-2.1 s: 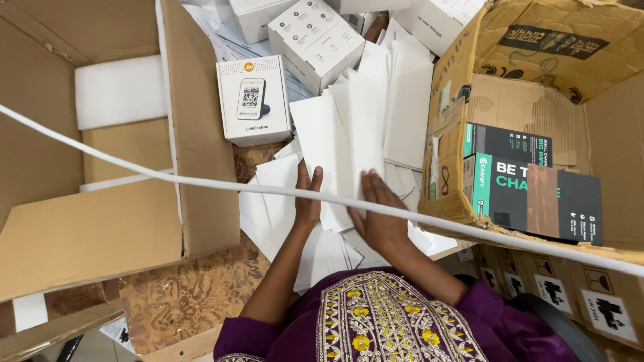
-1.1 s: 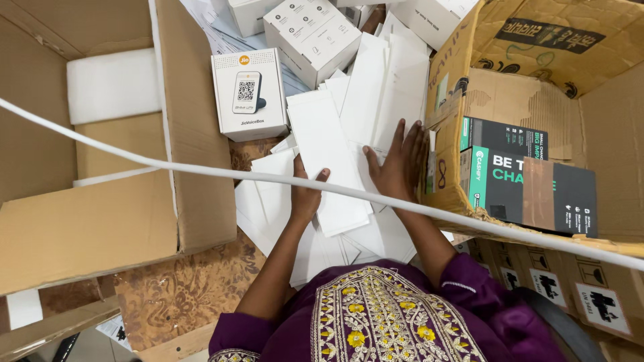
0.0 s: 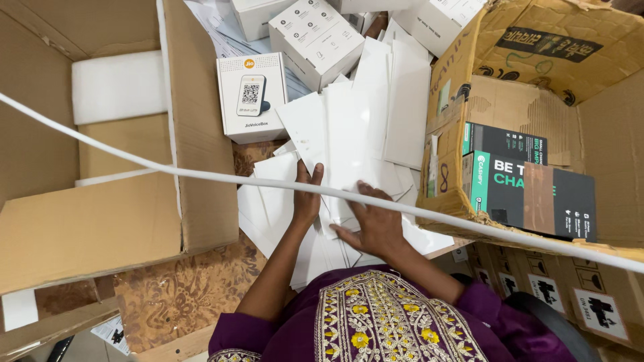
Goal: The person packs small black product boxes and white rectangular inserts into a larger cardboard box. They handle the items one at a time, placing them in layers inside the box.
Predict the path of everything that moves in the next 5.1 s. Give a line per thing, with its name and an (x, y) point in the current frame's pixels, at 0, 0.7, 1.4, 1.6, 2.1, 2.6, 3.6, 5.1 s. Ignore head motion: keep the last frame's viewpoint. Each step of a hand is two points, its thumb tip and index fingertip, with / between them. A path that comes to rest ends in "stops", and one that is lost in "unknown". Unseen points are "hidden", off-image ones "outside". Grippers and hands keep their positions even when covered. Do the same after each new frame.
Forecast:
stack of white rectangular inserts: (334, 159) (377, 148) (539, 104) (590, 78) (546, 90) (530, 94) (529, 72) (532, 90)
left hand: (323, 165)/(315, 159) (362, 161)/(347, 132) (442, 146)/(451, 93) (532, 128)/(532, 45) (500, 104)/(518, 68) (490, 96)/(505, 68) (544, 90)/(549, 86) (345, 175)/(338, 160)
right hand: (340, 221)/(353, 186) (375, 165)/(389, 138) (579, 119)/(594, 91) outside (569, 99)/(562, 89) (549, 111)/(540, 114) (540, 105)/(537, 93) (369, 171)/(388, 145)

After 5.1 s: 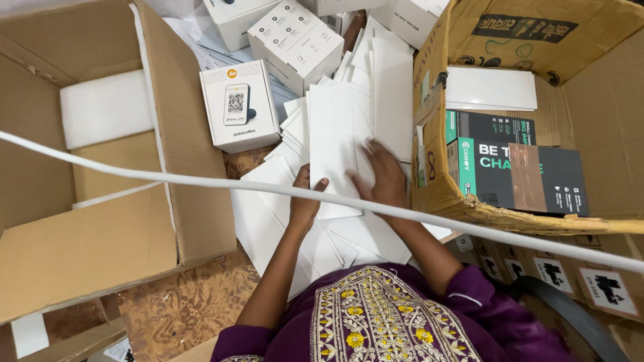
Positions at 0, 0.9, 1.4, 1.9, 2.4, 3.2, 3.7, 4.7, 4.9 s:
stack of white rectangular inserts: (335, 151) (335, 154) (372, 121) (398, 104) (548, 65) (524, 75) (514, 82) (496, 87) (496, 87)
left hand: (327, 178)/(320, 165) (326, 173)/(321, 165) (348, 171)/(332, 151) (371, 158)/(355, 114) (488, 67)/(485, 40) (493, 53)/(488, 58) (491, 50)/(488, 55) (529, 95)/(542, 86) (452, 133)/(466, 123)
right hand: (349, 173)/(365, 145) (330, 217)/(337, 198) (364, 169)/(373, 148) (399, 172)/(420, 128) (607, 58)/(605, 52) (556, 88)/(548, 88) (508, 95)/(514, 111) (524, 98)/(521, 74) (502, 130)/(504, 97)

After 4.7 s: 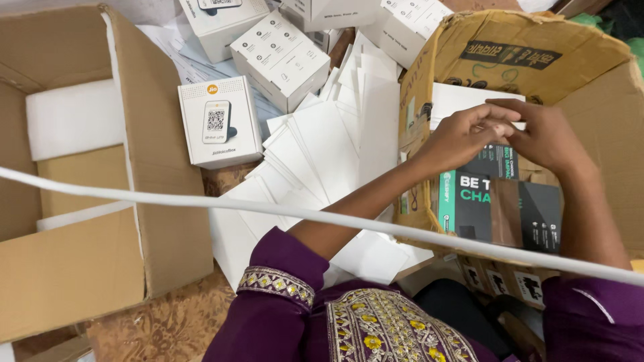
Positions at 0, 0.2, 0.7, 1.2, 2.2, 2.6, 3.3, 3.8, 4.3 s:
stack of white rectangular inserts: hidden hidden hidden hidden (276, 212) (280, 205) (294, 200) (283, 193) (282, 193)
left hand: (501, 128)/(514, 119) (423, 163)/(438, 153) (306, 196)/(309, 186) (291, 202)/(288, 187) (267, 211)/(247, 195) (271, 206)/(250, 191) (290, 198)/(276, 184) (294, 197)/(274, 185) (290, 199)/(265, 181)
right hand: (497, 129)/(495, 104) (472, 164)/(474, 130) (330, 215)/(335, 193) (323, 213)/(332, 181) (306, 227)/(330, 187) (318, 221)/(333, 184) (353, 184)/(368, 163) (314, 216)/(324, 189) (328, 205)/(357, 171)

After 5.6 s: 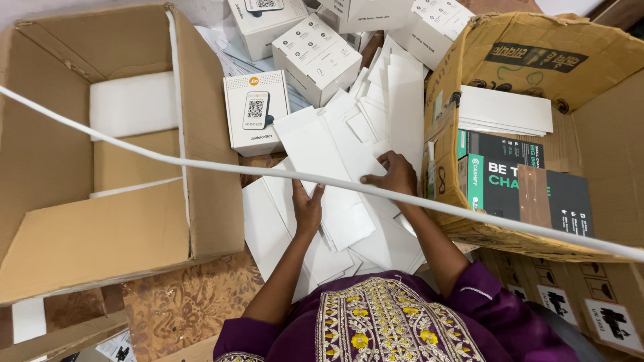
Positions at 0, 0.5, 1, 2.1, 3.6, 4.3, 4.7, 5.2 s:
stack of white rectangular inserts: (324, 177) (326, 178) (328, 178) (377, 132) (554, 91) (538, 103) (537, 101) (533, 100)
left hand: (323, 182)/(300, 165) (324, 181)/(303, 163) (325, 180)/(305, 163) (360, 159)/(350, 143) (514, 79)/(486, 64) (517, 68)/(501, 72) (511, 69)/(497, 75) (510, 67)/(496, 76)
right hand: (360, 183)/(382, 165) (363, 185)/(383, 158) (397, 138)/(402, 139) (376, 156)/(389, 136) (610, 104)/(598, 100) (568, 112)/(567, 117) (570, 107)/(564, 110) (544, 114)/(537, 119)

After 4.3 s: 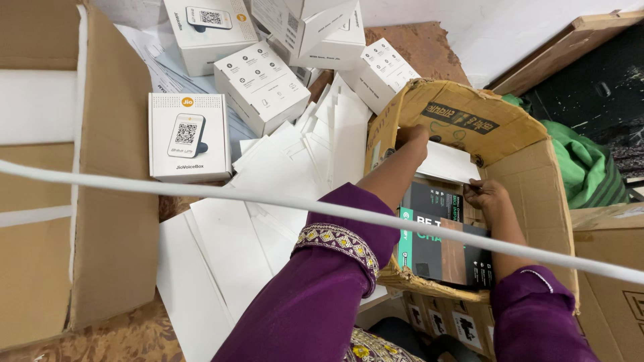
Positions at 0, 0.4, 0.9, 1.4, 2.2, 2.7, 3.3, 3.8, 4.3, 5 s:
stack of white rectangular inserts: (444, 163) (444, 161) (441, 159) (439, 155) (423, 174) stops
stack of white rectangular inserts: hidden hidden hidden hidden hidden hidden (224, 271) (241, 259) (239, 276) (255, 258)
left hand: (427, 131)/(415, 131) (423, 130)/(412, 133) (422, 128)/(411, 133) (419, 125)/(408, 133) (432, 126)/(421, 136) (314, 214)/(319, 203) (209, 317)/(160, 298) (272, 297)/(242, 258) (238, 289)/(199, 267) (245, 285)/(216, 258)
right hand: (466, 173)/(465, 177) (467, 170)/(463, 171) (448, 173)/(443, 175) (443, 171)/(434, 174) (449, 174)/(457, 170) (450, 227)/(456, 201) (267, 306)/(271, 285) (258, 284)/(278, 260) (253, 294)/(258, 262) (266, 281)/(278, 256)

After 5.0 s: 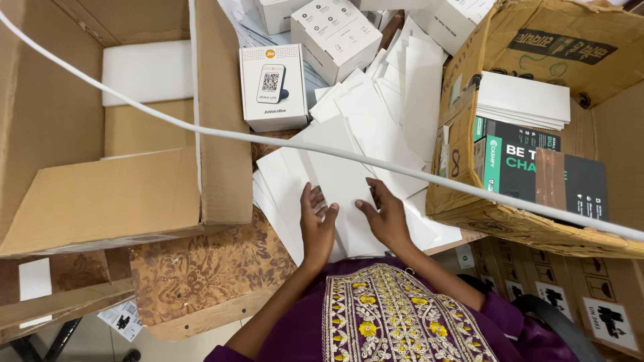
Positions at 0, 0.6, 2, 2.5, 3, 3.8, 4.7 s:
stack of white rectangular inserts: (344, 186) (378, 164) (439, 129) (391, 146) (440, 105) (582, 77) (550, 86)
left hand: (337, 205)/(310, 183) (364, 184)/(347, 166) (369, 157)/(375, 141) (350, 164)/(346, 146) (372, 165)/(365, 132) (537, 102)/(530, 76) (533, 54)/(508, 69)
right hand: (357, 203)/(366, 182) (375, 176)/(406, 149) (387, 154)/(412, 121) (378, 163)/(383, 145) (434, 160)/(455, 131) (608, 84)/(598, 83) (552, 100)/(542, 108)

